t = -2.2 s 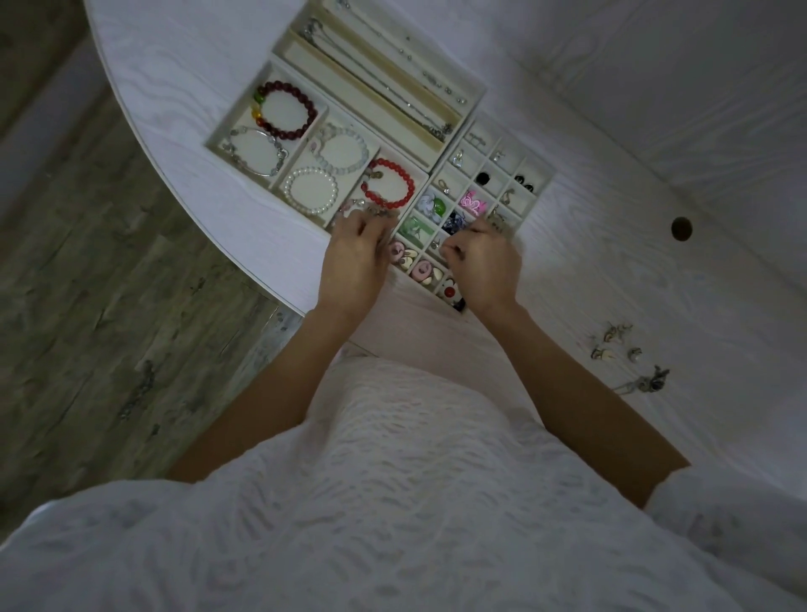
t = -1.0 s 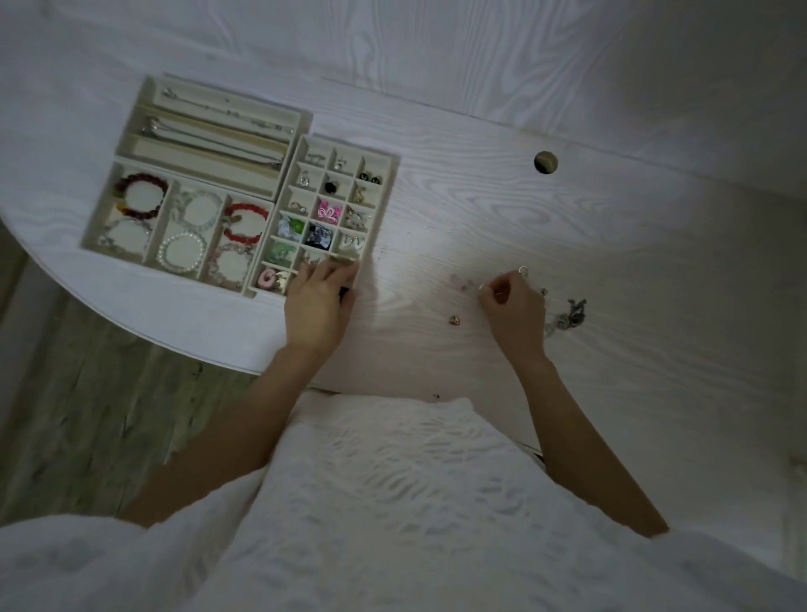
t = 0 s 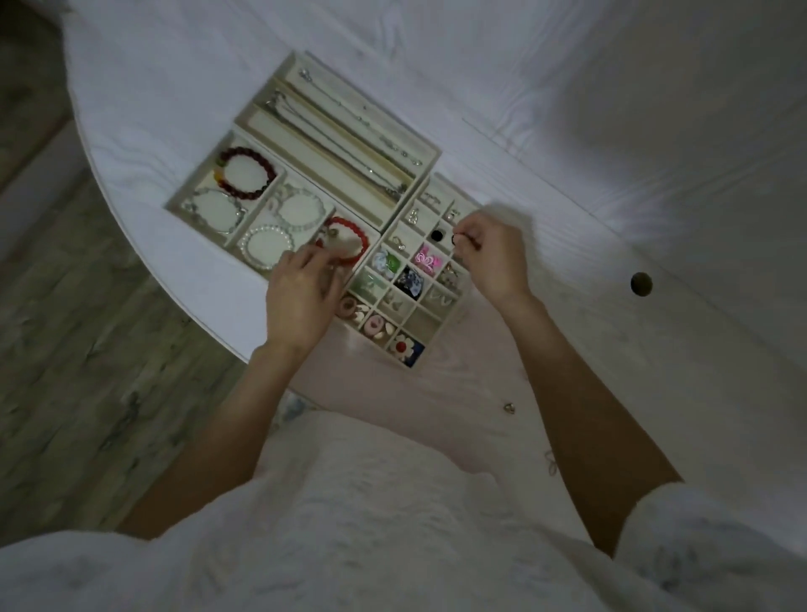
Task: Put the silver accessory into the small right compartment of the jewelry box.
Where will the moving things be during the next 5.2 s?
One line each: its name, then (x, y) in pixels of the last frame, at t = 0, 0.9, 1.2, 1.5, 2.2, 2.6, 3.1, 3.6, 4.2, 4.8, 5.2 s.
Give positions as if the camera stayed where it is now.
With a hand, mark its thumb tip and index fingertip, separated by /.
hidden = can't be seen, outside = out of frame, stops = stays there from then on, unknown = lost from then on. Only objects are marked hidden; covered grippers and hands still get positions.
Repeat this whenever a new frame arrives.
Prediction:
thin silver earring: hidden hidden hidden hidden hidden hidden hidden (500, 337) (496, 315) (431, 313) hidden
left hand: (337, 267)/(341, 252) (345, 261)/(350, 246) (350, 262)/(353, 249) (356, 265)/(359, 251) (350, 271)/(359, 255) (351, 270)/(362, 257) (350, 271)/(361, 257) (354, 268)/(361, 255) (352, 269)/(361, 255) (384, 327)/(391, 310) (392, 330)/(401, 320)
right hand: (458, 236)/(453, 231) (454, 231)/(454, 233) (454, 229)/(453, 230) (452, 235)/(453, 231) (558, 387)/(567, 372) (505, 359)/(514, 344) (503, 344)/(497, 336) (506, 339)/(507, 335) (499, 317)/(492, 314) (436, 324)/(434, 309) (444, 341)/(432, 332)

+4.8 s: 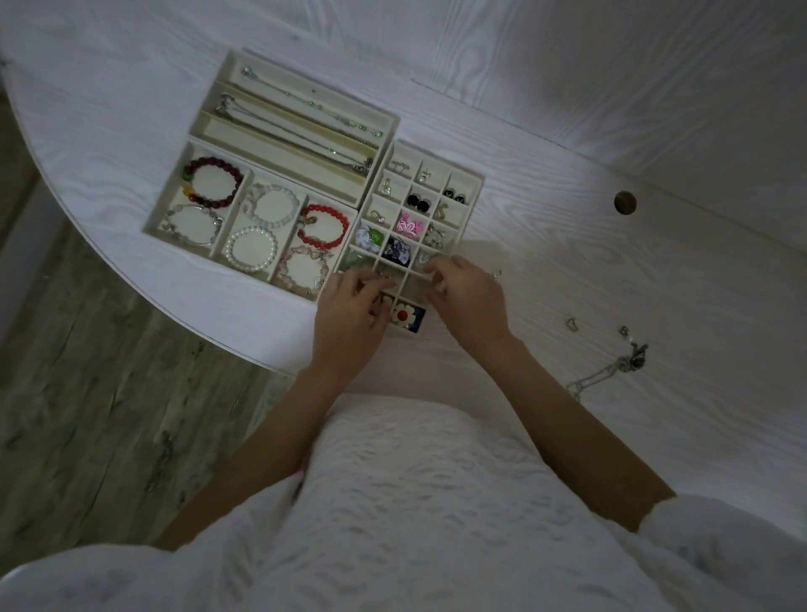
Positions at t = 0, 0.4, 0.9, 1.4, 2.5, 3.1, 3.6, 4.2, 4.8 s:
left hand: (383, 300)/(386, 283) (392, 301)/(398, 290) (397, 302)/(400, 291) (397, 307)/(406, 296) (403, 284)/(406, 269) (414, 296)/(419, 273) (384, 292)/(394, 279) (419, 280)/(418, 271) (413, 285)/(408, 266)
right hand: (432, 285)/(428, 272) (444, 300)/(431, 296) (426, 288)/(433, 290) (442, 307)/(436, 294) (469, 290)/(467, 282) (436, 277)/(437, 276) (467, 286)/(456, 278) (446, 288)/(445, 278) (449, 288)/(447, 279)

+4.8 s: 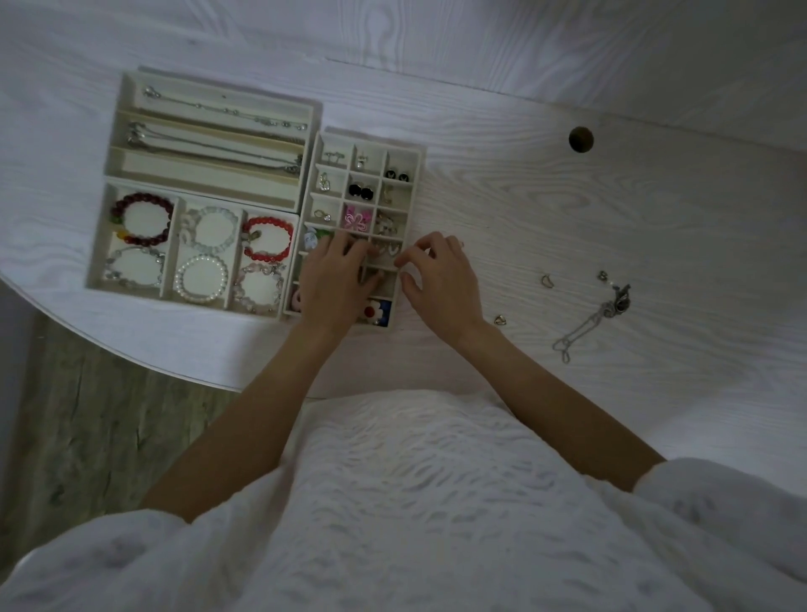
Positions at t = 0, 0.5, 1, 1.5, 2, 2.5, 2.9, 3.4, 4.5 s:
ring-shaped earring with sparkly stone: (457, 247) (457, 247) (457, 247) (457, 247) (457, 247) (455, 245) (451, 256) hidden (321, 192)
left hand: (375, 277)/(365, 259) (372, 275)/(372, 270) (371, 266)/(365, 260) (359, 288)/(366, 275) (365, 289)/(365, 274) (375, 321)/(358, 294) (377, 330)/(358, 297) (288, 296)/(277, 281) (286, 298)/(278, 289)
right hand: (411, 272)/(406, 264) (379, 279)/(395, 269) (409, 270)/(406, 264) (394, 281)/(393, 285) (397, 277)/(397, 279) (469, 252)/(457, 244) (453, 255)/(450, 256) (337, 183)/(332, 183) (315, 198)/(310, 183)

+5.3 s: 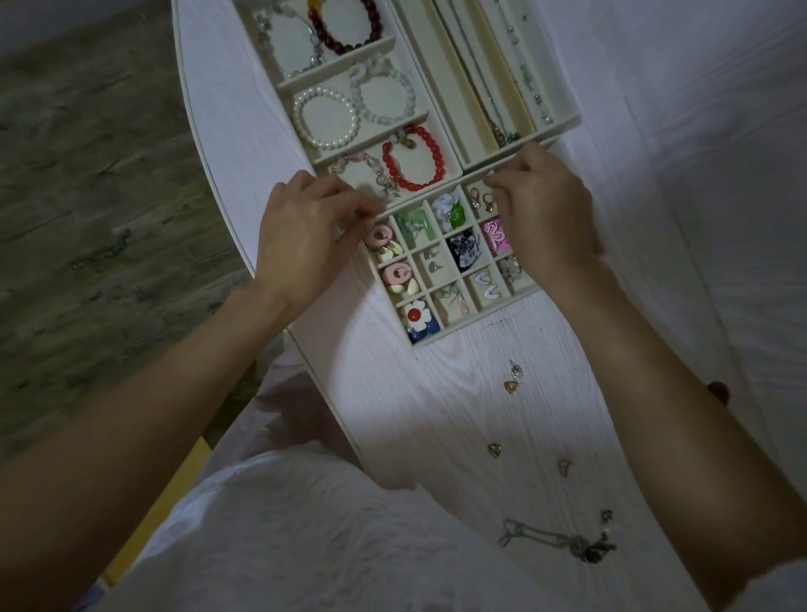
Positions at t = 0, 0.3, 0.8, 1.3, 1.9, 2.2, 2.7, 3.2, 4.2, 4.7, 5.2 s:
right hand: (499, 177)/(495, 171) (502, 207)/(499, 195) (491, 196)/(499, 195) (500, 191)/(498, 191) (510, 183)/(504, 207) (511, 185)/(501, 208) (508, 187)/(498, 197) (511, 203)/(499, 194) (504, 202)/(497, 207) (509, 196)/(497, 198) (504, 202)/(493, 199)

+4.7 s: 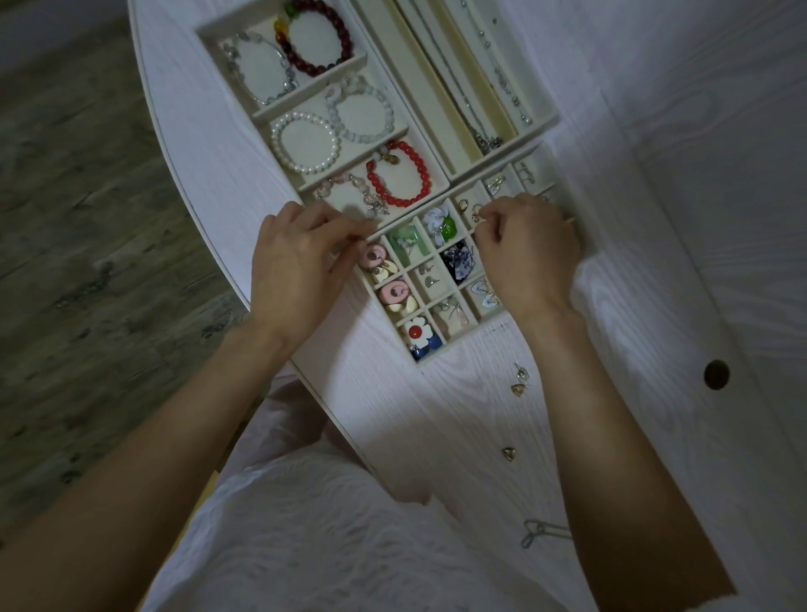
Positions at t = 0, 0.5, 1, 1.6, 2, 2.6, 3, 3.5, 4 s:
silver drop earring: (521, 374) (521, 374) (521, 374) (521, 374) (521, 374) (521, 374) (521, 374) (521, 374) (502, 374)
left hand: (361, 239)/(365, 222) (360, 239)/(366, 222) (361, 240)/(366, 223) (361, 239)/(366, 223) (362, 239)/(366, 222) (362, 242)/(364, 218) (421, 373)/(431, 340) (413, 359)/(429, 344) (413, 360)/(431, 346)
right hand: (498, 204)/(486, 206) (493, 211)/(482, 206) (490, 213)/(479, 202) (487, 203)/(472, 185) (498, 211)/(483, 217) (504, 228)/(490, 216) (530, 404)/(553, 377) (534, 407)/(547, 385) (502, 369)/(510, 370)

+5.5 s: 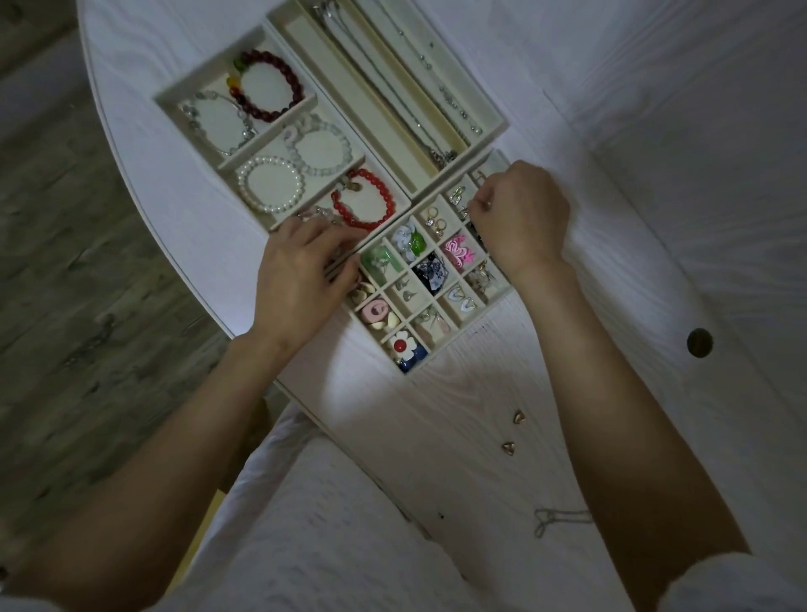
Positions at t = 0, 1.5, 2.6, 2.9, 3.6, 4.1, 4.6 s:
gold heart earring: (518, 416) (518, 416) (518, 416) (517, 410) (513, 395) (510, 384) (559, 274)
left hand: (354, 254)/(357, 231) (355, 251)/(357, 232) (428, 360)/(443, 337) (422, 354)/(438, 332) (420, 357)/(428, 348) (416, 365)/(418, 356) (374, 249)/(372, 221)
right hand: (483, 187)/(480, 199) (477, 185)/(474, 194) (529, 434)/(541, 426) (510, 403)/(510, 407) (533, 374)/(524, 367) (508, 375)/(507, 370) (551, 269)/(553, 263)

